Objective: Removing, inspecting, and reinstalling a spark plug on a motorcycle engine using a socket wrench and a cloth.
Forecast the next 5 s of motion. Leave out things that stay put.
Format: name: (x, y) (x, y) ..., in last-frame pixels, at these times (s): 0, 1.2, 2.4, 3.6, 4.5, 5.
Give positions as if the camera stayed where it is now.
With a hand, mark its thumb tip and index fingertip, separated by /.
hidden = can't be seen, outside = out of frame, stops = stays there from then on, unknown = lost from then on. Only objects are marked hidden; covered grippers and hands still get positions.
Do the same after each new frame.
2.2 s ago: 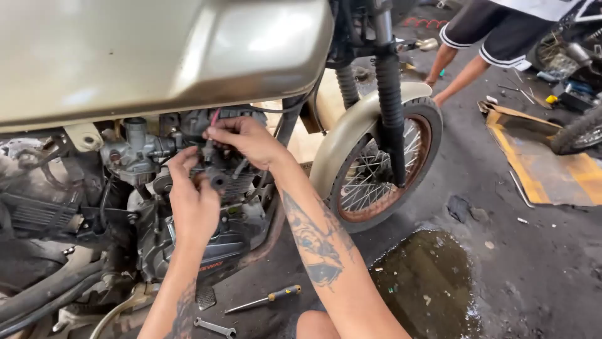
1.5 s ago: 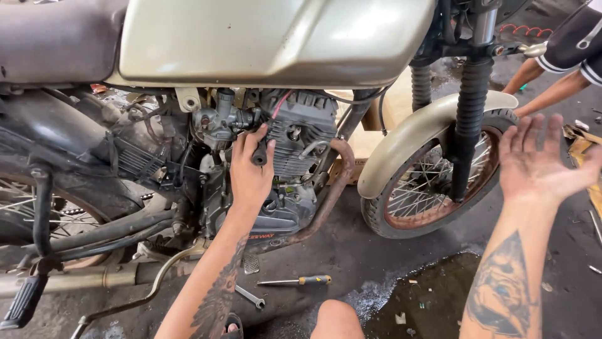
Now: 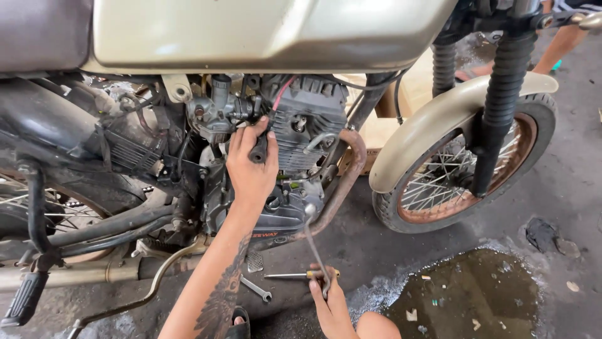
long silver offset ring wrench: (317, 252) (354, 231) (273, 182) (281, 182) (287, 156) (274, 152)
left hand: (269, 134)/(269, 125) (297, 195)/(310, 185) (252, 217)/(274, 217) (260, 224)/(256, 226) (266, 173)/(272, 181) (252, 172)/(250, 176)
right hand: (314, 279)/(308, 274) (385, 246)/(387, 266) (330, 120)/(314, 119) (333, 118)/(327, 98) (333, 118)/(312, 119) (326, 131)/(332, 141)

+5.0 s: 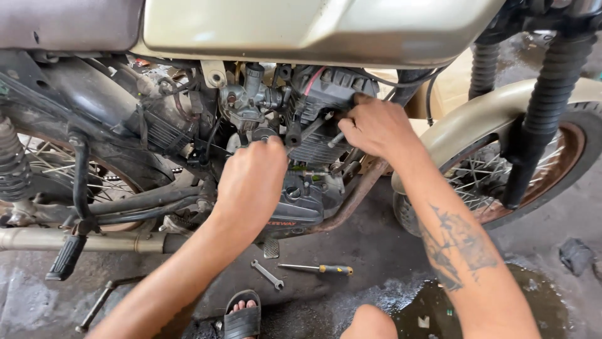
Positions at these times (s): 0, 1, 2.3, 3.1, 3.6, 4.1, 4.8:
long silver offset ring wrench: (293, 142) (288, 140) (299, 144) (326, 158) (290, 135) (296, 145) (325, 154)
spark plug: (328, 116) (320, 109) (314, 107) (329, 117) stops
left hand: (271, 161)/(268, 164) (260, 167)/(282, 164) (235, 202)/(300, 151) (333, 179)/(335, 172) (283, 146)/(283, 141) (294, 161)/(296, 160) (333, 182)/(333, 172)
right hand: (348, 126)/(353, 137) (334, 133)/(345, 141) (333, 129)/(355, 151) (339, 132)/(339, 126) (336, 129)/(334, 119) (336, 131)/(335, 127) (335, 129)/(335, 119)

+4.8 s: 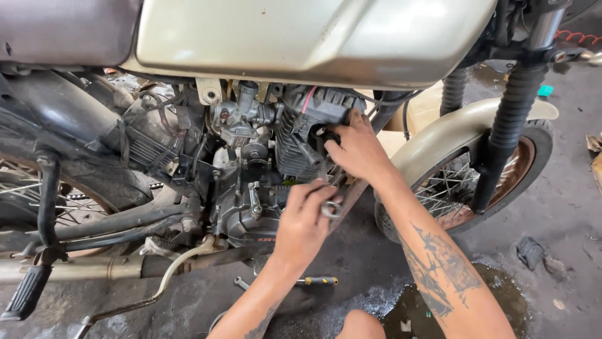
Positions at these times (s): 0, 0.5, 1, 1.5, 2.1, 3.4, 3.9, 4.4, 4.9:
long silver offset ring wrench: (324, 170) (281, 141) (298, 158) (324, 174) (282, 145) (297, 161) (312, 177) (321, 174) (329, 164)
left hand: (332, 197)/(331, 188) (261, 147)/(263, 141) (288, 176)/(291, 169) (328, 201)/(325, 192) (258, 155)/(263, 144) (286, 178)/(287, 172) (317, 193)/(312, 192) (332, 200)/(328, 197) (328, 200)/(325, 196)
right hand: (328, 144)/(325, 134) (328, 143)/(324, 136) (326, 144)/(324, 139) (327, 143)/(327, 137) (328, 144)/(326, 139) (328, 141)/(325, 131) (330, 144)/(330, 135) (333, 142)/(339, 131) (351, 119)/(352, 112)

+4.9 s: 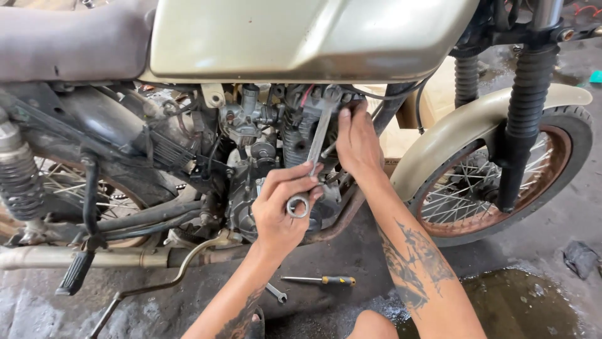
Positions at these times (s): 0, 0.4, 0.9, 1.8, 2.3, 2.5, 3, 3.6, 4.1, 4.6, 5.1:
long silver offset ring wrench: (315, 151) (285, 272) (313, 279) (328, 283) (333, 287) (331, 287) (337, 292) (345, 305) (258, 331) (277, 334) (299, 328)
left hand: (315, 184)/(313, 181) (274, 295)/(274, 292) (319, 301)/(323, 291) (342, 299)/(341, 296) (345, 303)/(346, 295) (342, 299)/(340, 297) (346, 303)/(343, 302) (351, 314)/(344, 312) outside outside outside
right hand: (348, 112)/(353, 107) (315, 118)/(342, 127) (329, 130)/(336, 132) (328, 127)/(341, 125) (318, 125)/(337, 137) (321, 124)/(334, 135) (319, 126)/(337, 136) (320, 126)/(335, 140) (324, 124)/(331, 134) (318, 122)/(333, 142) (321, 124)/(330, 140)

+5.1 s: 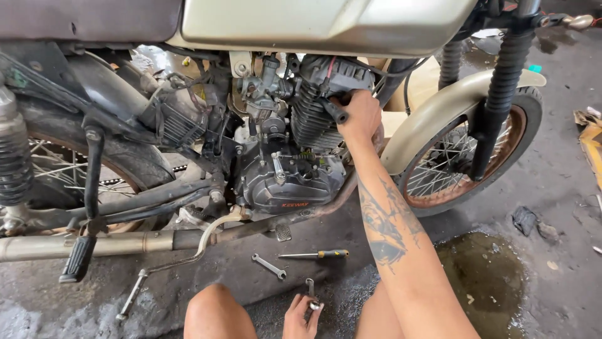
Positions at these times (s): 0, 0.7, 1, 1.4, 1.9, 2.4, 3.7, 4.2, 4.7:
long silver offset ring wrench: (312, 294) (310, 307) (306, 299) (266, 276) (239, 263) (282, 250) stops
left hand: (321, 305)/(318, 306) (322, 313)/(316, 315) (318, 309)/(314, 312) (282, 298)/(283, 288) (254, 294)/(252, 275) (352, 103)/(353, 105) (344, 98)/(336, 102) (344, 103)/(338, 103) (342, 107)/(337, 100)
right hand: (333, 99)/(342, 113) (338, 101)/(344, 118) (345, 112)/(343, 115) (347, 110)/(343, 108) (349, 112)/(345, 114) (363, 101)/(359, 97) (365, 106)/(372, 97) (367, 106)/(373, 98) (368, 109)/(376, 100)

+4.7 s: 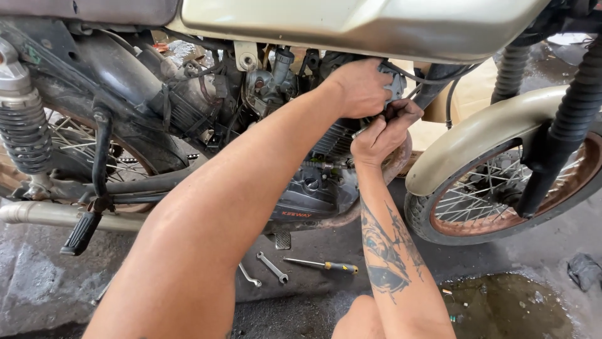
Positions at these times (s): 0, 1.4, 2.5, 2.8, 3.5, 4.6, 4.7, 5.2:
left hand: (360, 112)/(355, 103) (369, 98)/(360, 100) (362, 105)/(358, 98) (360, 103)/(348, 103) (362, 104)/(352, 101) (361, 105)/(354, 100) (360, 105)/(354, 100) (368, 107)/(359, 99)

